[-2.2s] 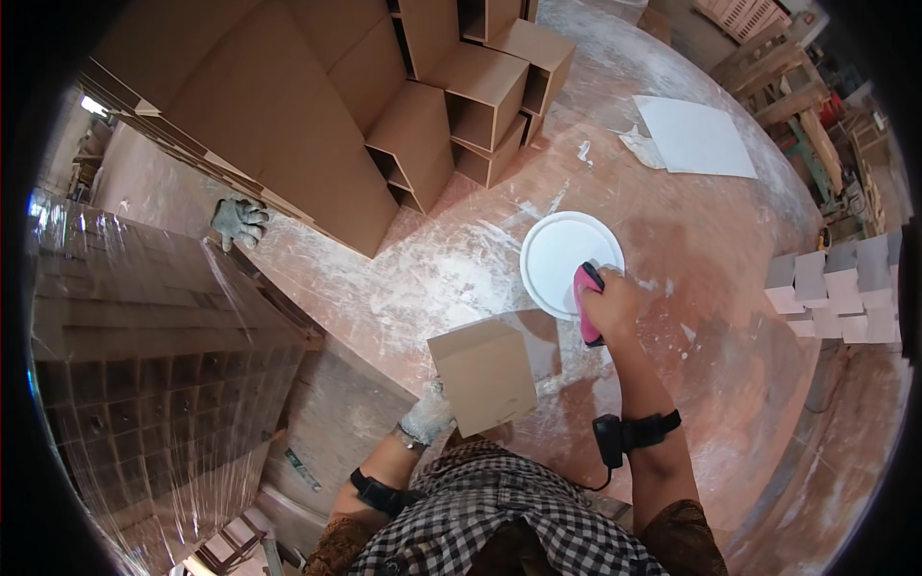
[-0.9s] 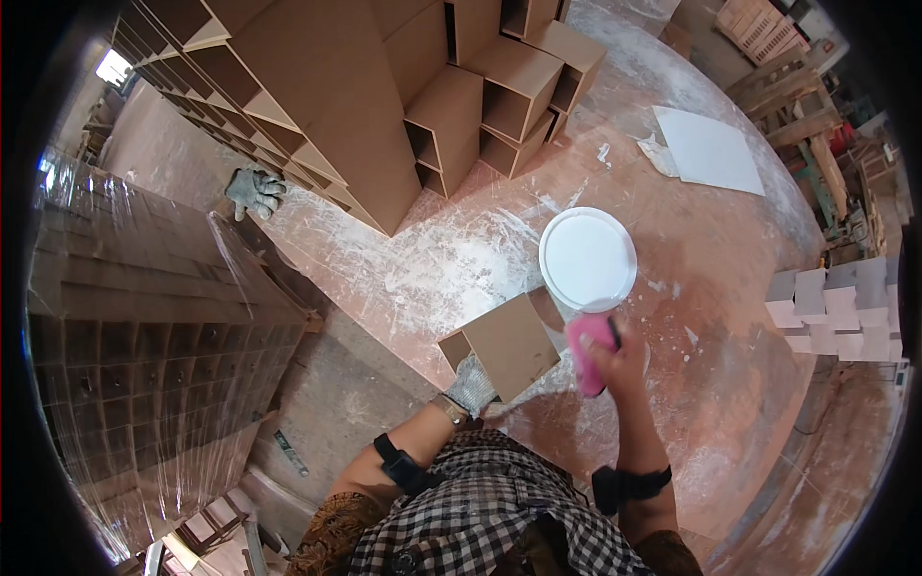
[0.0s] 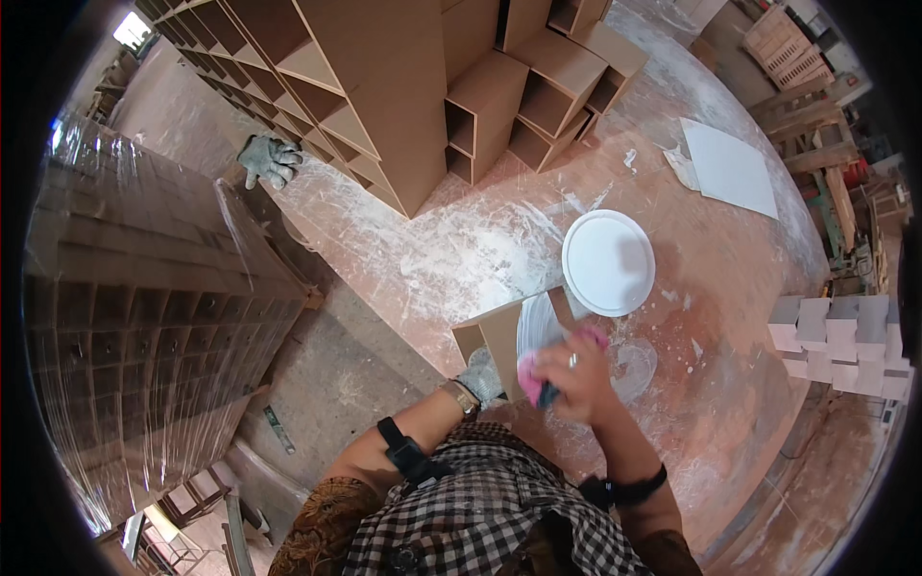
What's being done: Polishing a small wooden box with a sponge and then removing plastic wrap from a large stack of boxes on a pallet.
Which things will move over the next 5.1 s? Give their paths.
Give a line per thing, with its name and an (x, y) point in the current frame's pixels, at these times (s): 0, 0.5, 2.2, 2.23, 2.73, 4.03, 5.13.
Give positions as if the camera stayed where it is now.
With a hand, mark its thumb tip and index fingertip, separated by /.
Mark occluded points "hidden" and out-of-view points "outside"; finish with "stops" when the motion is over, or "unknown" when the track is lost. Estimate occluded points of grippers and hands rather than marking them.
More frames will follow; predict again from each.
small open wooden box: (510, 340) (522, 339) (563, 363) (561, 359) (578, 360) (568, 374) (556, 369)
pink cloth-wrapped sponge: (547, 369) (558, 388) (620, 378) (606, 407) (614, 435) (628, 368) (603, 467)
left hand: (536, 369)/(538, 347) (524, 366)/(523, 350) (572, 379)/(569, 362) (573, 380)/(571, 361) (574, 385)/(573, 361) (573, 385)/(576, 365) (558, 390)/(561, 361)
right hand: (554, 388)/(538, 372) (572, 390)/(564, 376) (612, 388)/(616, 378) (607, 405)/(611, 397) (605, 438)/(604, 428) (620, 382)/(625, 370) (600, 463)/(608, 459)

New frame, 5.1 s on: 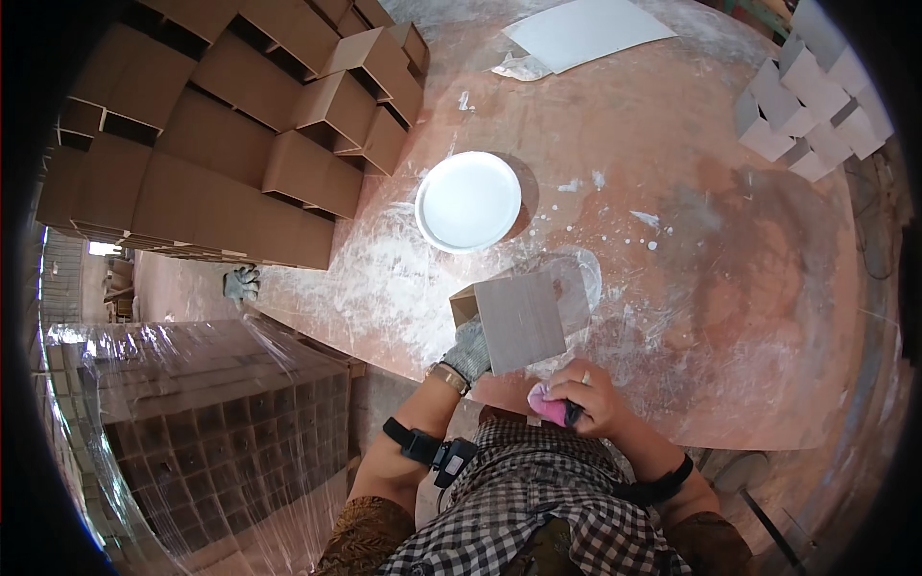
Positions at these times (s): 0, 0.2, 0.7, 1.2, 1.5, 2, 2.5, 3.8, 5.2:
small open wooden box: (513, 323) (513, 319) (518, 309) (521, 312) (526, 312) (501, 363) (512, 336) (505, 340) (522, 340)
pink cloth-wrapped sponge: (556, 402) (574, 345) (530, 364) (529, 388) (615, 371) (633, 369) (569, 367) (537, 373) (522, 397)
left hand: (523, 341)/(519, 312) (526, 341)/(520, 312) (521, 324)/(524, 309) (529, 336)/(527, 310) (536, 330)/(526, 309) (501, 354)/(504, 332) (519, 345)/(518, 317) (513, 349)/(513, 324) (528, 349)/(529, 324)
right hand: (554, 398)/(553, 391) (565, 348)/(567, 333) (530, 363)/(514, 355) (527, 403)/(516, 389) (606, 366)/(611, 346) (631, 351)/(632, 334) (560, 364)/(561, 355) (533, 363)/(533, 353) (523, 393)/(501, 381)

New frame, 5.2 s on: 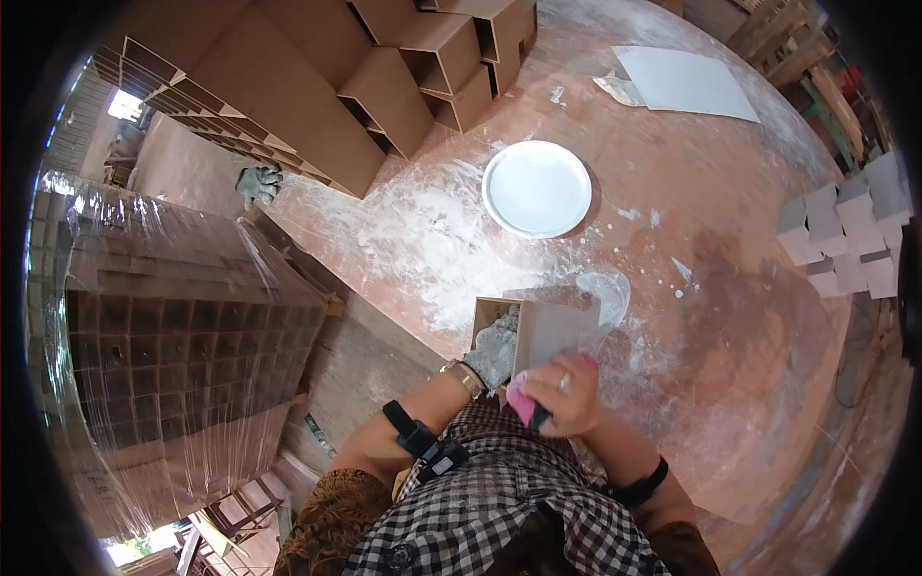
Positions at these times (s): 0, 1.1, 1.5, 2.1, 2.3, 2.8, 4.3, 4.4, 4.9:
pink cloth-wrapped sponge: (539, 390) (526, 352) (534, 398) (531, 414) (594, 383) (553, 323) (540, 389) (536, 387) (548, 413)
right hand: (538, 387)/(525, 369) (533, 350)/(525, 337) (535, 411)/(525, 399) (529, 440)/(514, 418) (586, 381)/(597, 372) (563, 324)/(557, 308) (536, 385)/(530, 375) (531, 382)/(525, 373) (537, 423)/(534, 410)

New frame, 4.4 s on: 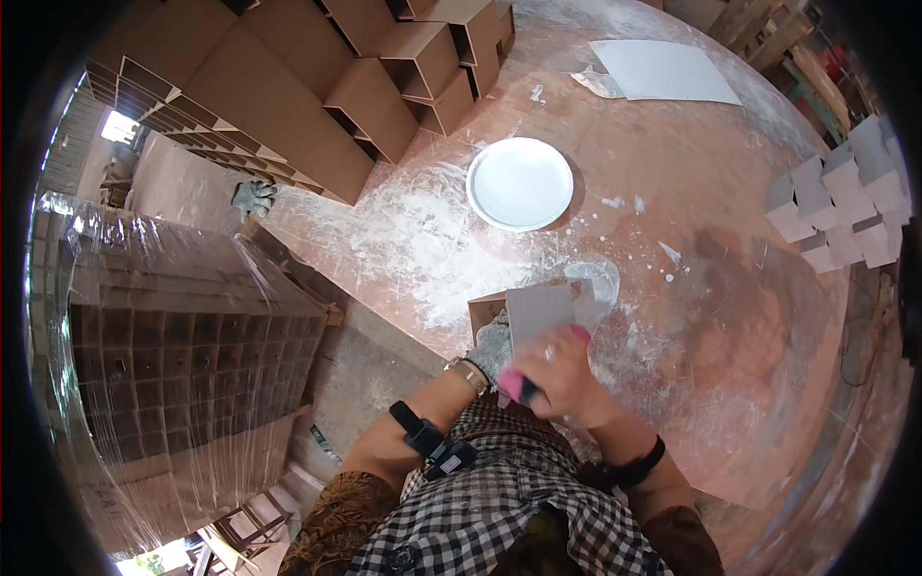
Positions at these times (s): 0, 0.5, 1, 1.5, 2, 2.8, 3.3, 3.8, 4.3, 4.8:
small open wooden box: (524, 320) (536, 324) (509, 313) (457, 320) (473, 313) (513, 323) (519, 323) (514, 321) (511, 292) (514, 293)
pink cloth-wrapped sponge: (530, 374) (543, 401) (652, 368) (585, 346) (534, 306) (519, 271) (550, 293) (572, 353) (574, 289) (553, 305)
left hand: (543, 347)/(544, 320) (547, 347)/(547, 314) (508, 344)/(513, 309) (470, 352)/(461, 302) (488, 343)/(489, 305) (529, 333)/(534, 309) (528, 328)/(534, 311) (523, 329)/(527, 310) (519, 299)/(520, 296) (519, 304)/(533, 289)
right hand: (525, 370)/(518, 360) (534, 411)/(529, 397) (689, 350)/(672, 333) (604, 307)/(580, 306) (531, 286)/(535, 277) (529, 280)/(522, 264) (537, 288)/(543, 274) (572, 355)/(578, 337) (569, 278)/(580, 267) (540, 307)/(554, 302)

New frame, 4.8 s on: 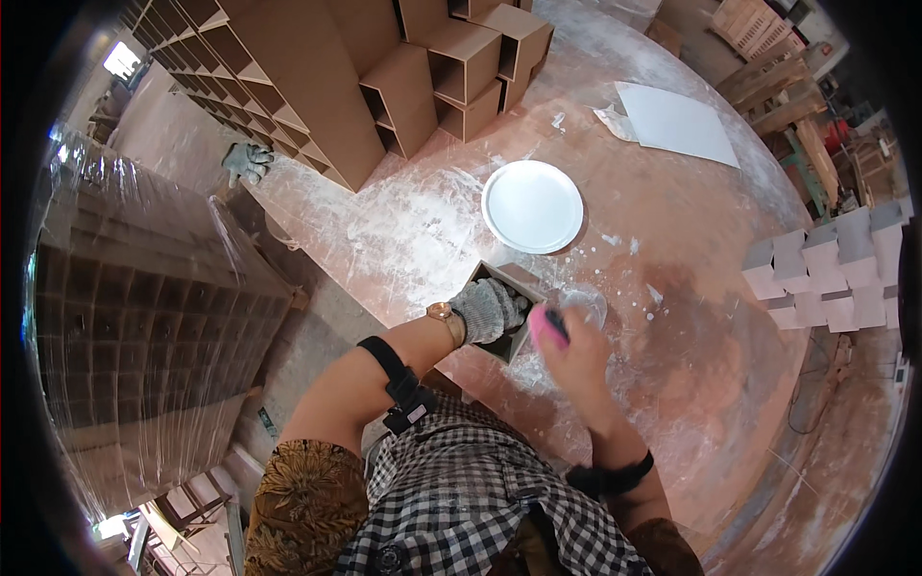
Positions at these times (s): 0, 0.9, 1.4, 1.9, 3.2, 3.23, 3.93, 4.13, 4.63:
small open wooden box: (501, 310) (489, 308) (474, 318) (478, 328) (478, 333) (475, 333) (492, 317) stops
pink cloth-wrapped sponge: (549, 328) (529, 388) (563, 376) (567, 260) (573, 246) (569, 247) (524, 295) (523, 358) (527, 359)
left hand: (505, 321)/(519, 308) (504, 334)/(511, 302) (475, 330)/(479, 309) (481, 346)/(485, 322) (479, 348)/(486, 326) (476, 347)/(484, 326) (497, 332)/(500, 308) (491, 333)/(492, 309) (489, 335)/(492, 312)
right hand: (537, 329)/(550, 326) (527, 387)/(537, 376) (565, 363)/(567, 359) (563, 242)/(572, 241) (579, 214)/(571, 210) (578, 215)/(569, 210) (528, 297)/(530, 281) (526, 358)/(524, 344) (539, 360)/(523, 349)

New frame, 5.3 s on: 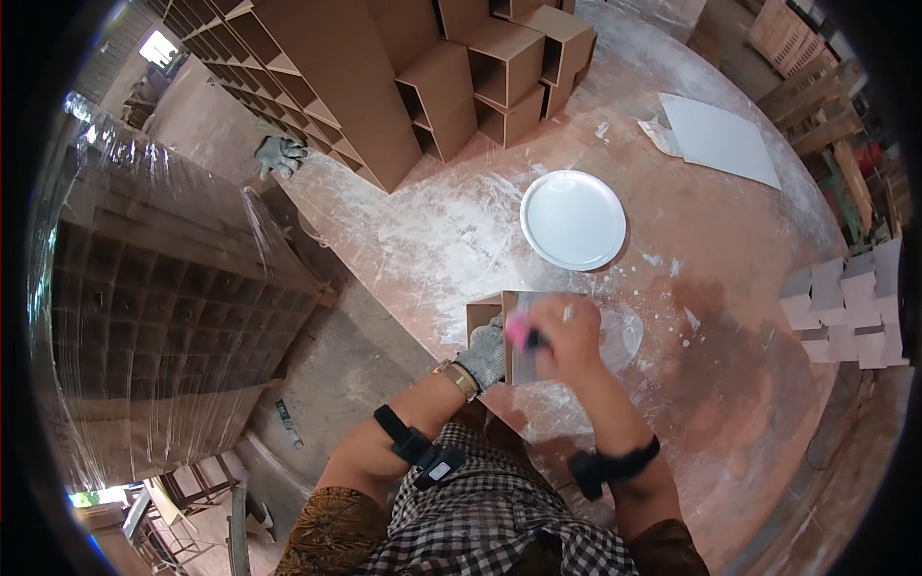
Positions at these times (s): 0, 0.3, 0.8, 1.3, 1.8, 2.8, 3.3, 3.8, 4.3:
small open wooden box: (513, 331) (532, 339) (525, 343) (522, 344) (520, 342) (532, 335) (535, 330) (520, 326) (505, 341)
pink cloth-wrapped sponge: (524, 334) (533, 291) (519, 290) (531, 294) (544, 286) (541, 286) (554, 431) (618, 419) (584, 392)
left hand: (530, 341)/(537, 325) (543, 337)/(551, 322) (543, 344)/(547, 324) (531, 350)/(542, 337) (525, 357)/(531, 336) (546, 347)/(552, 322) (544, 350)/(542, 322) (499, 352)/(499, 331) (500, 343)/(505, 323)
right hand: (541, 342)/(529, 332) (543, 294)/(533, 279) (525, 301)/(522, 285) (545, 302)/(535, 285) (553, 295)/(546, 277) (544, 289)/(544, 274) (555, 430)/(554, 416) (650, 397)/(630, 386) (601, 362)/(586, 357)

